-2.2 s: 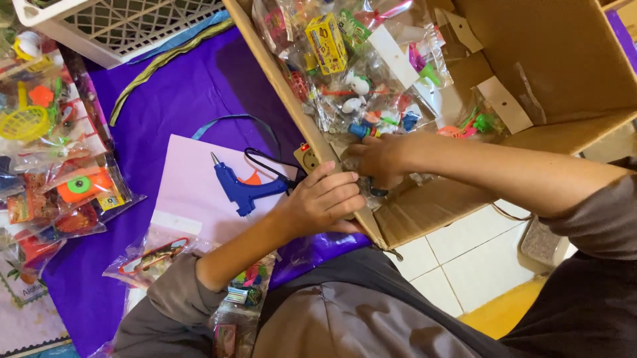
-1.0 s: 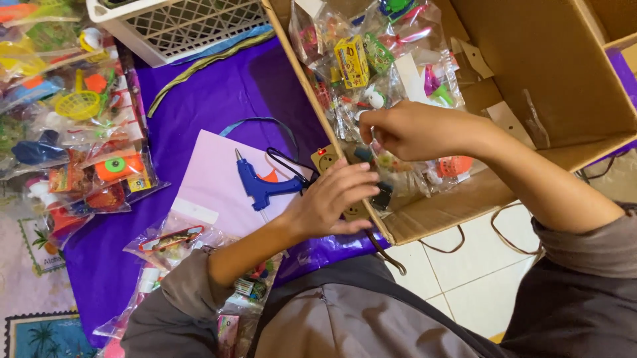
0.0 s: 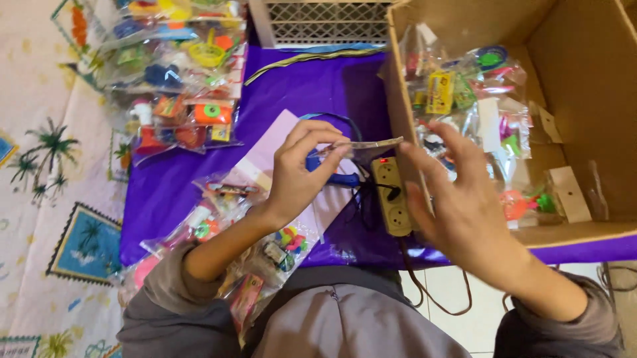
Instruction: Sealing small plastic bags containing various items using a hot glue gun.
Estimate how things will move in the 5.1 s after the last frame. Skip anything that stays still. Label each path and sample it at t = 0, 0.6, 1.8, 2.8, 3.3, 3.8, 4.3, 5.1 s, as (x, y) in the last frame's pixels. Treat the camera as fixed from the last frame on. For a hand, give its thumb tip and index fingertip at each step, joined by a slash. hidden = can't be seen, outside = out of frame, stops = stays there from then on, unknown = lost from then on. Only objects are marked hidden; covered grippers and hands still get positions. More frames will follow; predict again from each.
blue hot glue gun: (326, 171) (326, 171) (345, 152) (344, 171) (337, 174) stops
small clear bag with toy: (364, 147) (340, 188) (288, 190) (291, 202) stops
left hand: (344, 146)/(344, 142) (343, 190)/(345, 177) (288, 151)/(290, 152) (289, 167)/(280, 164) (294, 174)/(291, 171) stops
right hand: (416, 178)/(408, 146) (349, 195)/(351, 194) (362, 164)/(351, 153) (345, 191)/(341, 177) (332, 189)/(336, 184) (328, 189)/(333, 181) (333, 189)/(335, 180) (334, 189)/(337, 183)

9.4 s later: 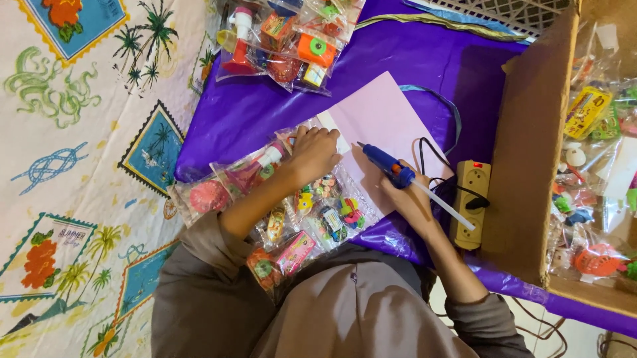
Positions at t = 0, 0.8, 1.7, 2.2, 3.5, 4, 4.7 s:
blue hot glue gun: (388, 165) (373, 161) (372, 161) (372, 161) (374, 164) (374, 165) (384, 158)
left hand: (338, 155)/(335, 142) (336, 152)/(338, 141) (335, 152)/(338, 140) (334, 154)/(337, 140) (334, 152)/(338, 138) (336, 152)/(338, 138) (351, 141)/(347, 135)
right hand: (384, 181)/(388, 178) (371, 178)/(377, 169) (367, 175)/(379, 171) (368, 175)/(380, 171) (368, 178)/(380, 174) (366, 182)/(378, 176) (361, 172)/(372, 169)

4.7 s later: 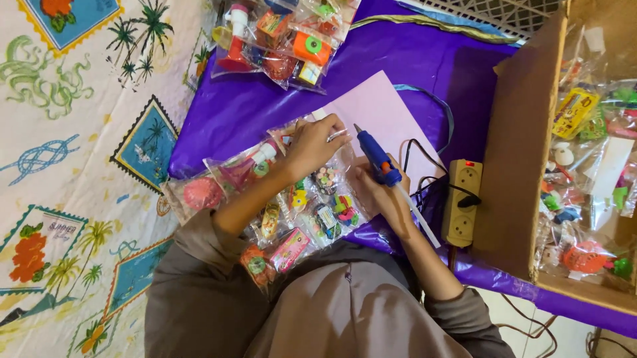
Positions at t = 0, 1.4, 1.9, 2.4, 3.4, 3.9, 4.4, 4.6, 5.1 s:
blue hot glue gun: (377, 157) (372, 156) (371, 156) (370, 155) (369, 155) (371, 156) (372, 154) (374, 147) (387, 146)
small clear bag with toy: (329, 173) (332, 178) (333, 178) (334, 178) (337, 179) (339, 179) (342, 174) stops
left hand: (345, 140)/(341, 133) (334, 146)/(334, 141) (334, 147)/(337, 143) (333, 147)/(336, 143) (338, 158)/(343, 149) (356, 167)/(345, 154) (356, 189)/(338, 161) (353, 187)/(340, 162) (350, 170)/(342, 155)
right hand: (355, 170)/(366, 167) (362, 173)/(369, 168) (361, 173)/(368, 167) (360, 174)/(368, 167) (360, 173)/(367, 168) (361, 175)/(368, 167) (359, 173)/(364, 165) (361, 166)/(370, 157) (366, 152)/(365, 152)

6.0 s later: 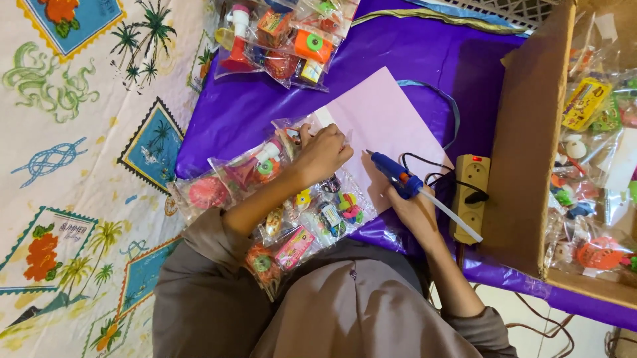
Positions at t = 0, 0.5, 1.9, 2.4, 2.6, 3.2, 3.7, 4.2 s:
blue hot glue gun: (396, 174) (386, 172) (376, 167) (376, 166) (377, 167) (380, 169) (376, 162) (414, 165)
right hand: (387, 189)/(395, 193) (380, 185)/(388, 187) (370, 177)/(380, 178) (367, 178)/(379, 178) (368, 178)/(379, 178) (372, 180)/(383, 183) (370, 179)/(384, 178) (394, 175)/(406, 172)

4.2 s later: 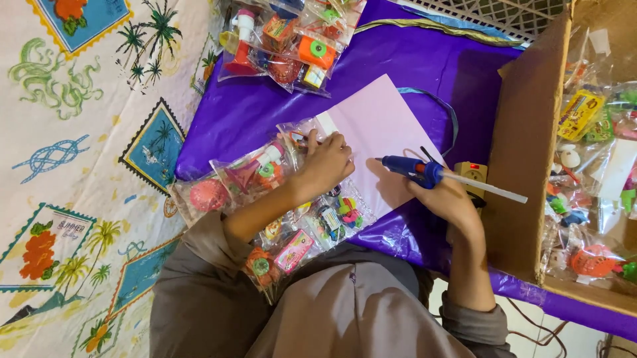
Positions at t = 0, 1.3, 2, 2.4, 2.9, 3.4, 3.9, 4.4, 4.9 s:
blue hot glue gun: (413, 170) (415, 173) (421, 174) (411, 181) (384, 180) (380, 178) (382, 181) (384, 183) (381, 172)
left hand: (350, 161)/(346, 156) (355, 177)/(350, 159) (357, 167)/(349, 163) (355, 152)/(347, 157) stops
right hand: (393, 179)/(405, 177) (395, 180)/(405, 197) (402, 183)/(414, 201) (399, 191)/(406, 194) (381, 192)/(390, 193) (375, 187)/(387, 190) (374, 191)/(388, 193) (377, 194)/(390, 195) (383, 189)/(390, 181)

